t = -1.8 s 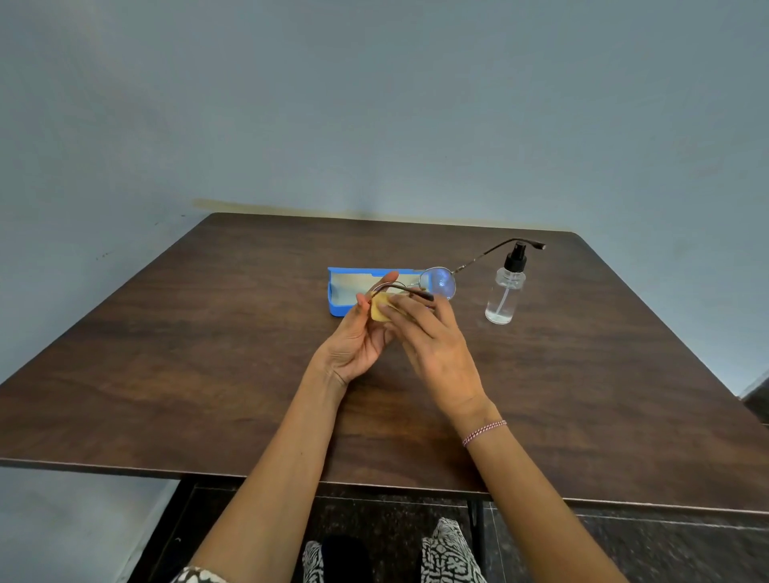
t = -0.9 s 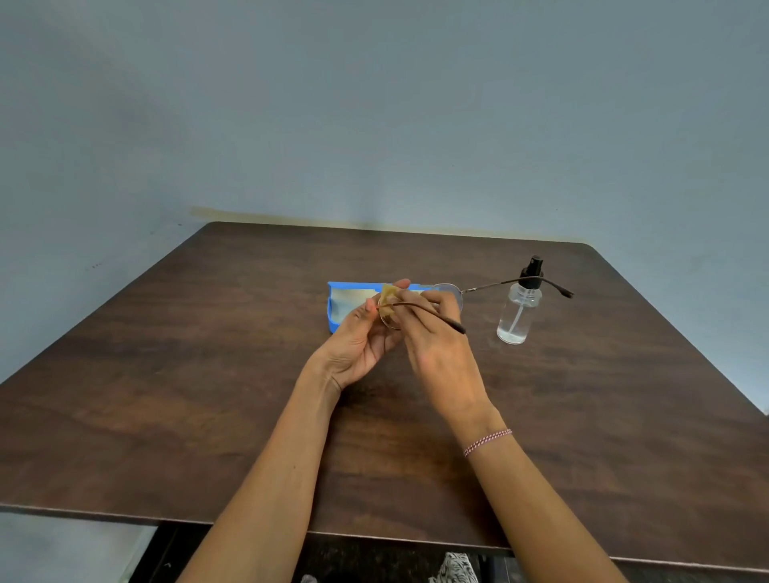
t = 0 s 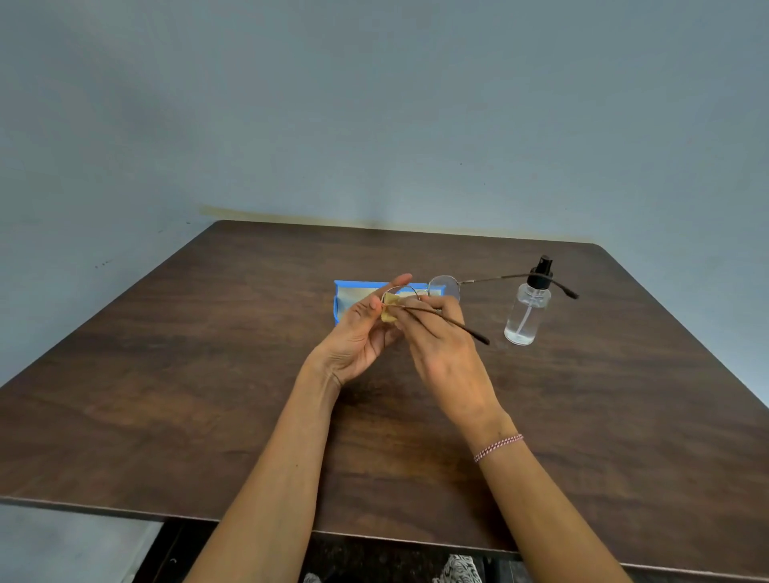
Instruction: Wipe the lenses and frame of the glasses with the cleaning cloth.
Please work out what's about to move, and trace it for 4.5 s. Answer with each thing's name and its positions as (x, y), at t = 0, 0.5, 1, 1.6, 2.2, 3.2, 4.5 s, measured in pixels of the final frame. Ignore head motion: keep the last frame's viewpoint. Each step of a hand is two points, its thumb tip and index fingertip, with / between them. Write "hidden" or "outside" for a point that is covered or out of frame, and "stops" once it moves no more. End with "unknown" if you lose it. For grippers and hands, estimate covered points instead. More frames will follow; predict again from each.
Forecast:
yellow cleaning cloth: (389, 308) (398, 301) (401, 306) (396, 309) (400, 310) (435, 300) (444, 304)
left hand: (390, 291)/(416, 279) (399, 297)/(420, 276) (391, 293)/(413, 275) (395, 301)/(419, 283) (394, 301)/(419, 286) (377, 295)/(405, 280) (414, 304)/(427, 282)
right hand: (409, 330)/(398, 304) (410, 319)/(404, 300) (412, 316)/(407, 302) (409, 320)/(402, 298) (409, 323)/(402, 299) (452, 326)/(439, 289) (443, 315)/(447, 290)

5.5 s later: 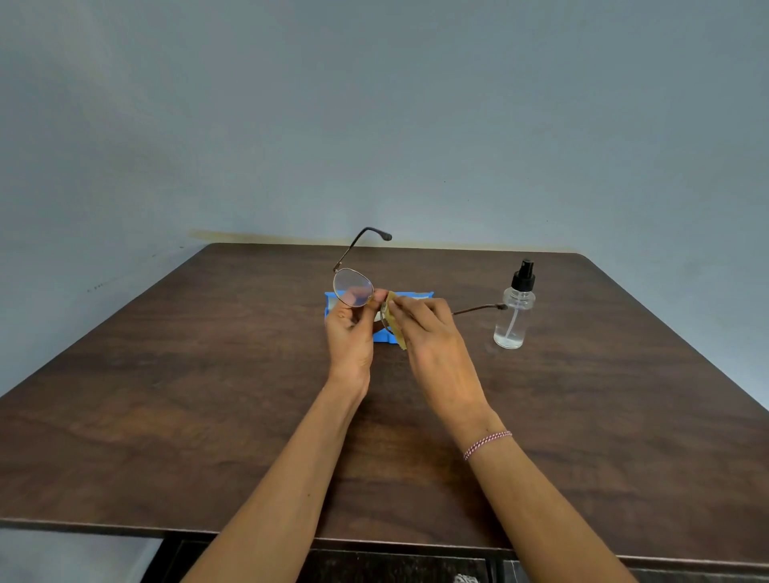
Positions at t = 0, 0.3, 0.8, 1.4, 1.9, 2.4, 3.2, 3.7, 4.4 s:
left hand: (380, 293)/(380, 293) (372, 291)/(374, 300) (374, 291)/(378, 302) (366, 291)/(373, 297) (390, 299)/(394, 309) (371, 296)/(379, 304) (371, 292)/(378, 302) (368, 289)/(375, 296) (379, 293)/(384, 303)
right hand: (411, 343)/(397, 304) (398, 348)/(386, 316) (403, 346)/(392, 306) (402, 320)/(398, 300) (406, 328)/(412, 321) (385, 330)/(387, 316) (400, 343)/(389, 320) (401, 350)/(389, 317) (414, 347)/(402, 307)

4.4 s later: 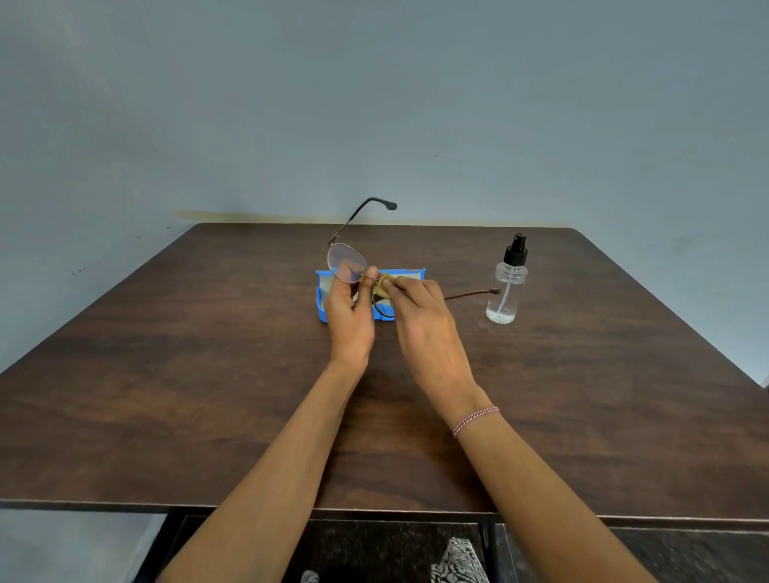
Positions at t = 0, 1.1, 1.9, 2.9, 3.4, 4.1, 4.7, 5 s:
round metal-framed glasses: (370, 276) (354, 273) (367, 275) (356, 272) (368, 267) (388, 264) (399, 272) (402, 272)
yellow cleaning cloth: (382, 288) (366, 299) (379, 293) (374, 296) (388, 287) (435, 267) (456, 262) (456, 262)
left hand: (370, 270)/(375, 280) (352, 265)/(363, 272) (366, 268)/(369, 278) (355, 265)/(359, 277) (370, 267)/(376, 270) (393, 272)/(396, 270) (417, 284)/(406, 275) (416, 284)/(407, 277)
right hand: (406, 324)/(394, 284) (391, 328)/(376, 298) (394, 313)/(384, 290) (393, 329)/(378, 291) (407, 303)/(396, 276) (431, 269)/(425, 248) (442, 262)/(446, 236) (444, 261)/(449, 239)

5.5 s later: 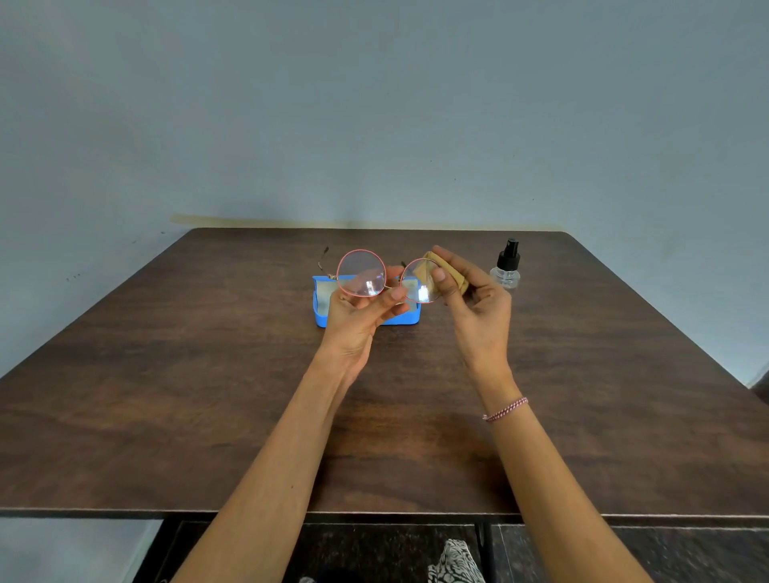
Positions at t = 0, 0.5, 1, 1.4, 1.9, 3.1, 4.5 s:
round metal-framed glasses: (393, 280) (389, 278) (407, 296) (411, 325) (409, 318) (395, 313) (409, 315)
yellow cleaning cloth: (445, 272) (444, 272) (460, 286) (448, 304) (437, 321) (415, 327) (443, 322)
left hand: (405, 291)/(404, 280) (403, 286)/(395, 281) (425, 307)/(413, 301) (429, 337)/(413, 326) (417, 329)/(414, 314) (399, 321)/(397, 316) (412, 323)/(409, 313)
right hand: (437, 271)/(439, 247) (431, 274)/(437, 249) (448, 285)/(452, 265) (458, 317)/(451, 289) (444, 335)/(448, 305) (428, 347)/(417, 324) (456, 340)/(450, 316)

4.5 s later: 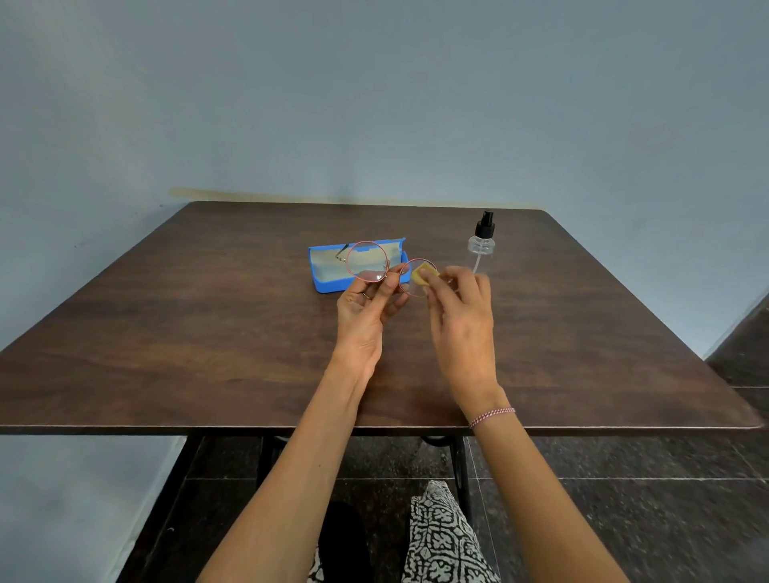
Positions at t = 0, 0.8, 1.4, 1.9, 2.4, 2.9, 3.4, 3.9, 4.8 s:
round metal-framed glasses: (395, 269) (397, 272) (399, 286) (405, 272) (404, 268) (407, 270) (408, 266) (412, 258) (409, 269)
yellow cleaning cloth: (424, 275) (413, 284) (423, 288) (420, 255) (415, 254) (414, 247) (421, 251) (433, 240) (412, 260)
left hand: (398, 276)/(395, 267) (397, 279)/(396, 270) (399, 288)/(396, 289) (402, 273)/(409, 273) (402, 268)/(407, 269) (401, 269)/(409, 272) (402, 263)/(409, 266) (388, 237)/(412, 251) (364, 237)/(408, 268)
right hand: (435, 290)/(430, 270) (423, 303)/(414, 282) (436, 306)/(427, 285) (434, 268)/(425, 248) (427, 275)/(418, 251) (421, 265)/(416, 241) (432, 268)/(424, 244) (440, 252)/(438, 229) (424, 278)/(413, 254)

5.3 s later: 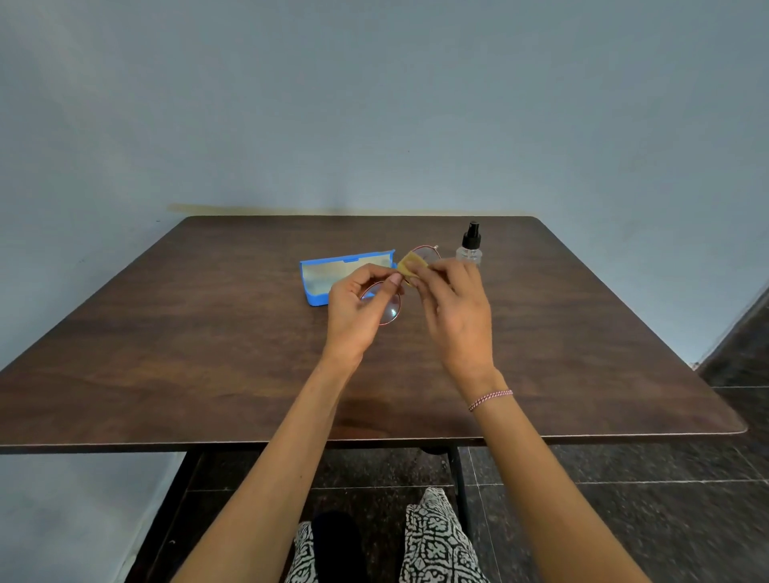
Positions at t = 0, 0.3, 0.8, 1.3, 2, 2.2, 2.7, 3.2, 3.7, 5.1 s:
round metal-framed glasses: (400, 279) (404, 262) (408, 267) (401, 265) (400, 266) (396, 266) (397, 269) (391, 269) (390, 279) (372, 303)
yellow cleaning cloth: (411, 264) (427, 241) (425, 245) (423, 245) (415, 249) (407, 260) (429, 247) (429, 257) (426, 263) (363, 264)
left hand: (396, 276)/(402, 276) (397, 263)/(402, 264) (405, 264)/(407, 262) (395, 261)/(398, 262) (397, 261)/(400, 264) (391, 261)/(396, 262) (395, 263)/(399, 268) (385, 262)/(391, 269) (386, 274)/(385, 272) (369, 286)/(368, 277)
right hand: (424, 279)/(416, 259) (437, 254)/(432, 237) (430, 256)/(427, 237) (433, 257)/(429, 237) (425, 262)/(420, 240) (416, 267)/(409, 254) (444, 256)/(435, 232) (439, 252)/(435, 231) (437, 263)/(426, 240) (375, 257)/(364, 250)

